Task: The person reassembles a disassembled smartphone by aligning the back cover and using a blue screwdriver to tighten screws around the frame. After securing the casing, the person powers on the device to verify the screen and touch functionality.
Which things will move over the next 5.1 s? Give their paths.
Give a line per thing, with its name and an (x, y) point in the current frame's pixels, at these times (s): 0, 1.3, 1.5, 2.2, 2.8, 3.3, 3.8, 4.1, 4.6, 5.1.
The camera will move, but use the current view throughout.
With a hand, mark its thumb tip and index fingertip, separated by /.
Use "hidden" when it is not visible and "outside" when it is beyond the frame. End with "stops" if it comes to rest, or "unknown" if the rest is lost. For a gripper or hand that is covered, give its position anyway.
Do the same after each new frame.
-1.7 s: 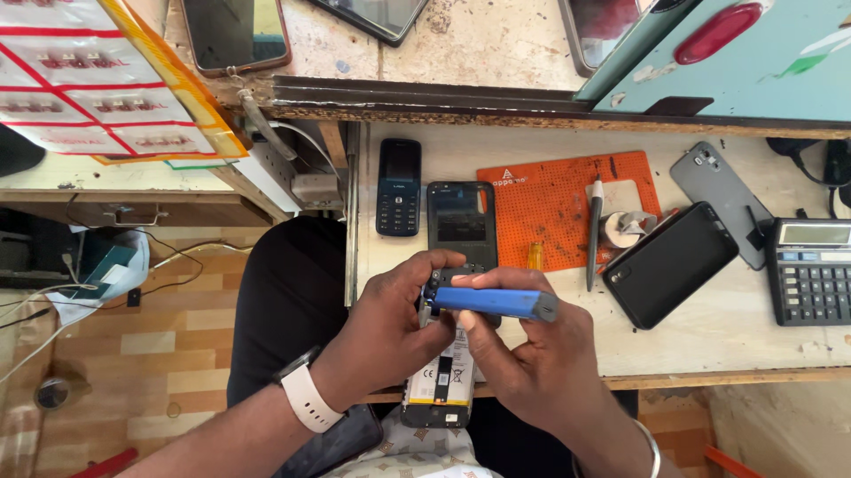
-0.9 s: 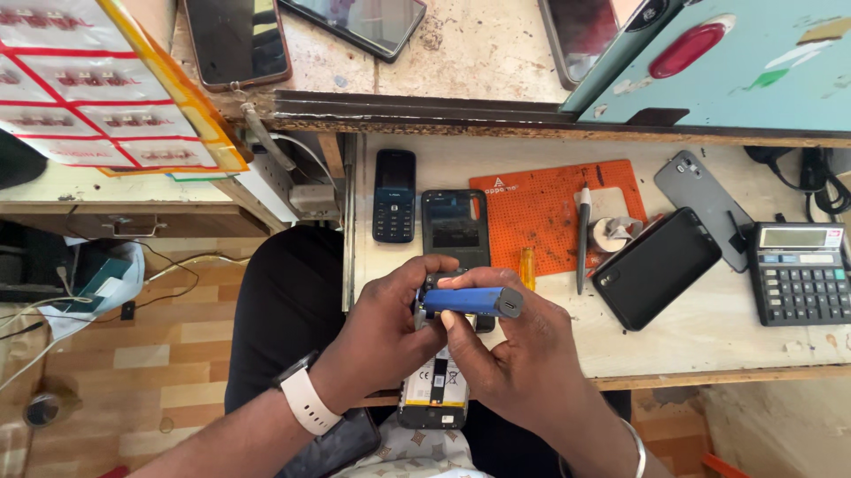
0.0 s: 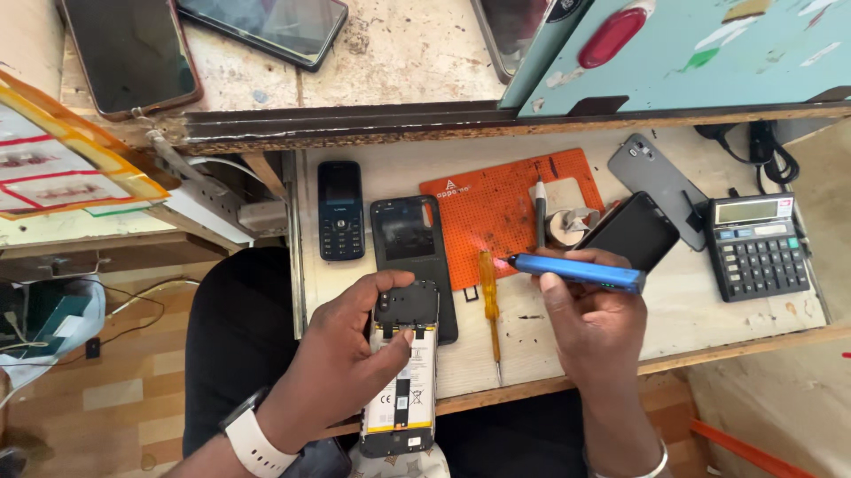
blue electric screwdriver: (574, 271) (505, 306) (506, 309) (507, 314) (522, 298) (505, 285) (471, 270) (471, 268) (479, 267) (576, 268)
left hand: (408, 338)/(411, 286) (416, 336)/(408, 320) (415, 333)/(408, 322) (417, 330)/(411, 320) (414, 336)/(406, 288) stops
right hand: (548, 278)/(563, 260) (487, 323)/(494, 292) (485, 325)/(493, 296) (485, 331)/(496, 299) (495, 312)/(509, 282) (477, 298)/(489, 273) (448, 290)/(456, 266) (448, 289)/(455, 268) (452, 288)/(461, 263) (541, 274)/(555, 250)

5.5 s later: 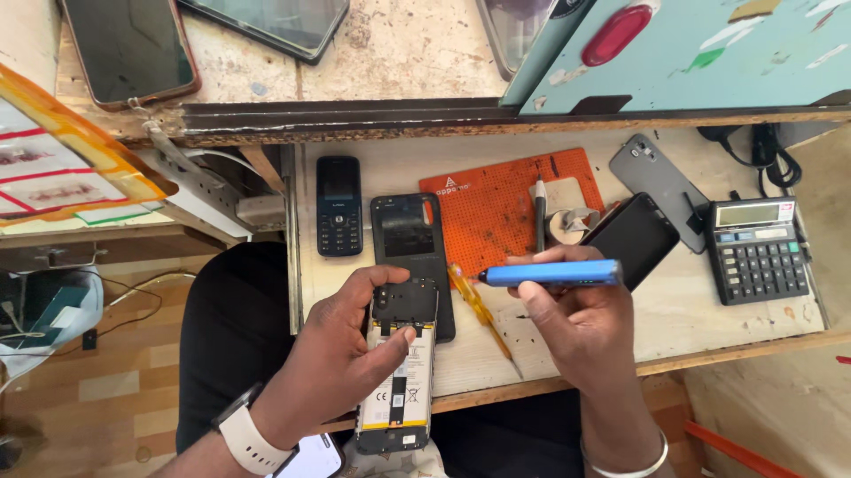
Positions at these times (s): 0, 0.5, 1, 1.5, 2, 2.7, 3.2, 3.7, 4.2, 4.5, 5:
blue electric screwdriver: (549, 274) (562, 213) (555, 210) (518, 299) (507, 300) (522, 308) (513, 312) (530, 306) (540, 298) (521, 311) (494, 315)
left hand: (412, 334)/(409, 281) (410, 337)/(405, 285) (408, 330)/(402, 280) (411, 333)/(401, 311) (414, 328)/(407, 319) (413, 332)/(405, 304) stops
right hand: (531, 284)/(542, 260) (541, 220)/(558, 207) (534, 216)/(551, 200) (500, 315)/(508, 283) (488, 319)/(496, 286) (495, 325)/(508, 294) (488, 328)/(499, 297) (509, 323)/(523, 295) (523, 313)/(528, 285) (497, 326)/(506, 299) (470, 329)/(477, 305)

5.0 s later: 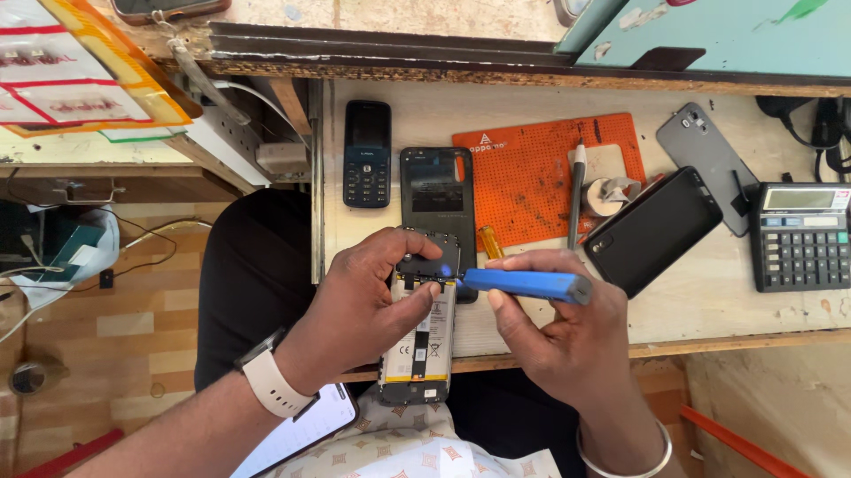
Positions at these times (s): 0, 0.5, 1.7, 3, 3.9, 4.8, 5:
blue electric screwdriver: (524, 283) (522, 272) (541, 202) (543, 210) (543, 210) (600, 234) (588, 262)
left hand: (438, 290)/(433, 257) (435, 293)/(433, 263) (434, 291)/(436, 259) (426, 283)/(428, 250) (433, 292)/(435, 220) (430, 294)/(434, 225) (431, 291)/(432, 275)
right hand: (498, 294)/(509, 270) (495, 286)/(498, 268) (529, 222)/(563, 195) (610, 247)/(617, 249) (587, 329)/(614, 301) (575, 239)/(589, 218) (562, 275)/(584, 242)

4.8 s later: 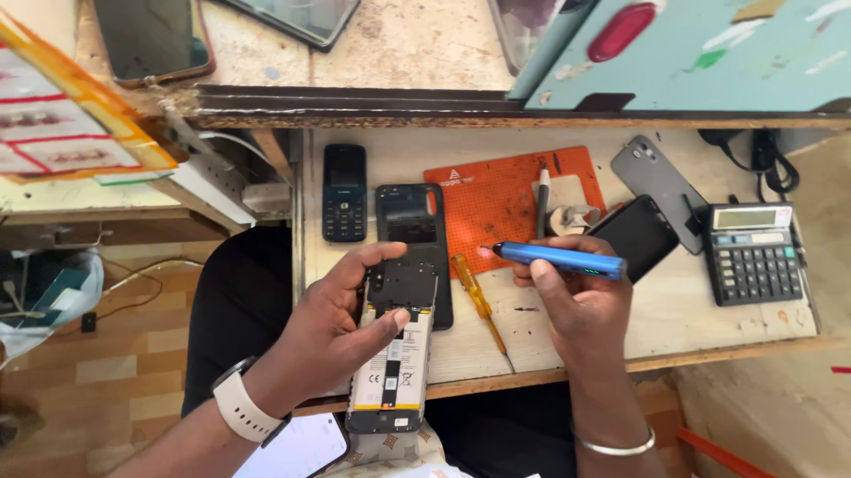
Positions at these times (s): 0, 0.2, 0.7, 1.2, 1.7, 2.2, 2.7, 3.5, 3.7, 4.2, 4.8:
opened smartphone body: (395, 347) (396, 346) (394, 344) (395, 343) (397, 344) (398, 344) (397, 343) (398, 346) (398, 347) (394, 347) (378, 350)
blue electric screwdriver: (560, 259) (549, 286) (505, 305) (504, 307) (504, 300) (523, 280) (517, 269) (494, 258) (493, 260) (489, 259) (526, 199)
left hand: (402, 322)/(405, 257) (404, 319)/(405, 304) (410, 315)/(404, 306) (411, 317)/(404, 305) (417, 317)/(410, 307) (411, 316)/(399, 247) (408, 318)/(403, 252) (409, 319)/(402, 250) (406, 318)/(402, 252) (406, 320)/(400, 252) (377, 317)/(376, 241)
right hand: (536, 265)/(548, 245) (525, 299)/(542, 267) (485, 321)/(494, 286) (484, 323)/(494, 290) (484, 315)/(497, 283) (499, 297)/(527, 265) (496, 283)/(521, 255) (467, 279)/(488, 244) (466, 279)/(488, 247) (464, 279)/(482, 246) (511, 224)/(530, 205)

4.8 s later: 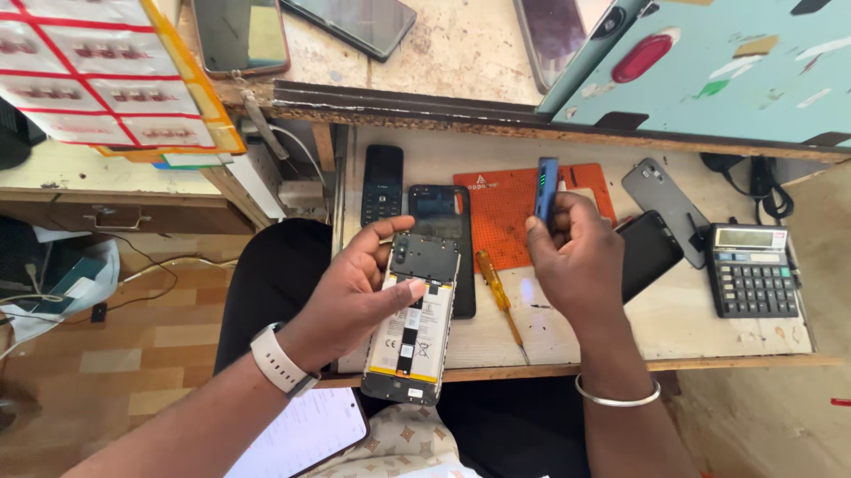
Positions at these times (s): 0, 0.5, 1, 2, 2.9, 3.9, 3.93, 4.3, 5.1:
opened smartphone body: (414, 319) (416, 328) (423, 318) (426, 315) (430, 314) (429, 327) stops
blue electric screwdriver: (545, 199) (542, 197) (535, 258) (519, 271) (520, 269) (506, 236) (503, 234) (489, 232) (472, 231)
left hand: (417, 286)/(415, 226) (426, 303)/(427, 239) (436, 292)/(430, 276) (437, 286)/(429, 282) (440, 286)/(434, 279) (439, 296)/(430, 232) stops
right hand: (533, 219)/(549, 203) (524, 199)/(548, 189) (521, 264)/(534, 244) (506, 281)/(521, 254) (508, 279)/(522, 253) (485, 252)/(518, 213) (482, 251)/(516, 212) (470, 250)/(500, 213) (450, 247)/(475, 216)

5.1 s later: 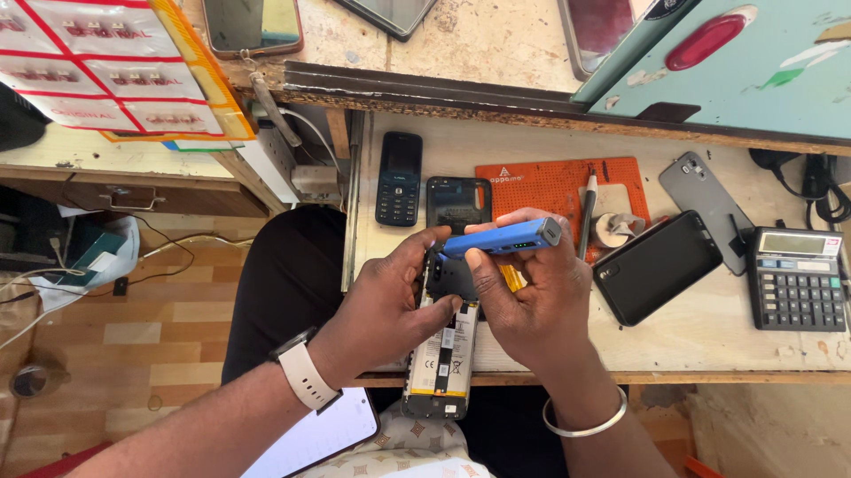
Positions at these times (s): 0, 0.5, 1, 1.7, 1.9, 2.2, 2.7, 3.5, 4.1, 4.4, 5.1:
opened smartphone body: (445, 336) (444, 336) (424, 325) (344, 349) (362, 360) (415, 317) (424, 302) (427, 302) (430, 304) (462, 346) (482, 323)
blue electric screwdriver: (499, 239) (496, 240) (627, 220) (559, 244) stops
dark phone back cover: (459, 219) (459, 219) (459, 219) (451, 247) (467, 250) (463, 293) (441, 310) (446, 303) (435, 304) (465, 351) (491, 329)
left hand: (457, 306)/(448, 234) (455, 308)/(448, 238) (431, 292)/(433, 224) (327, 294)/(356, 262) (368, 312)/(391, 295) (387, 268)/(416, 262) (403, 286)/(424, 228) (414, 298)/(420, 231) (423, 288)/(454, 281) (451, 326)/(473, 322) (419, 290)/(470, 260)
right hand: (474, 255)/(503, 223) (470, 255)/(497, 223) (581, 237)/(613, 210) (415, 314)/(492, 236) (472, 289)/(506, 245) (484, 345)/(505, 301) (415, 402)/(448, 321) (446, 373)/(461, 300) (398, 403)/(445, 305) (550, 283)/(528, 276) (520, 355)/(478, 376)

